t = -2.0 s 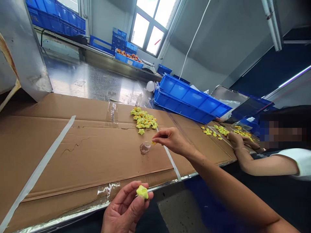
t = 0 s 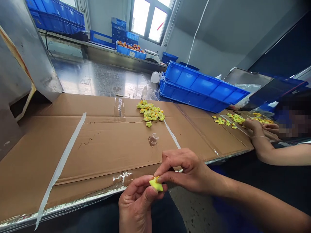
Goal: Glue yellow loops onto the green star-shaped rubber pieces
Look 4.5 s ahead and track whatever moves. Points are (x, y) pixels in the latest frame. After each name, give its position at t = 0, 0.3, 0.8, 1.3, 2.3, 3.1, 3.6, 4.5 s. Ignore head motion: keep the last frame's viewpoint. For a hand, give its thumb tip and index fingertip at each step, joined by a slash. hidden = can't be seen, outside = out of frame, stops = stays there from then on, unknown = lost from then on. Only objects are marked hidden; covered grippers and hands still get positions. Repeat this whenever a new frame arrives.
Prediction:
green star-shaped rubber piece: (156, 185) (151, 178) (155, 187) (161, 196) (153, 193) (151, 193) (160, 206) (153, 203)
yellow loop: (157, 179) (153, 171) (156, 176) (165, 188) (157, 183) (149, 182) (159, 193) (156, 192)
left hand: (159, 185)/(151, 177) (153, 177)/(149, 169) (158, 184)/(153, 178) (166, 197)/(157, 188) (157, 197)/(150, 189) (152, 190)/(152, 181) (152, 199)/(161, 201) (157, 207)/(152, 199)
right hand: (157, 177)/(157, 179) (157, 168)/(149, 158) (168, 167)/(158, 159) (175, 177)/(161, 168) (176, 205)/(165, 195) (166, 206)/(167, 178) (169, 216)/(169, 185) (172, 208)/(167, 195)

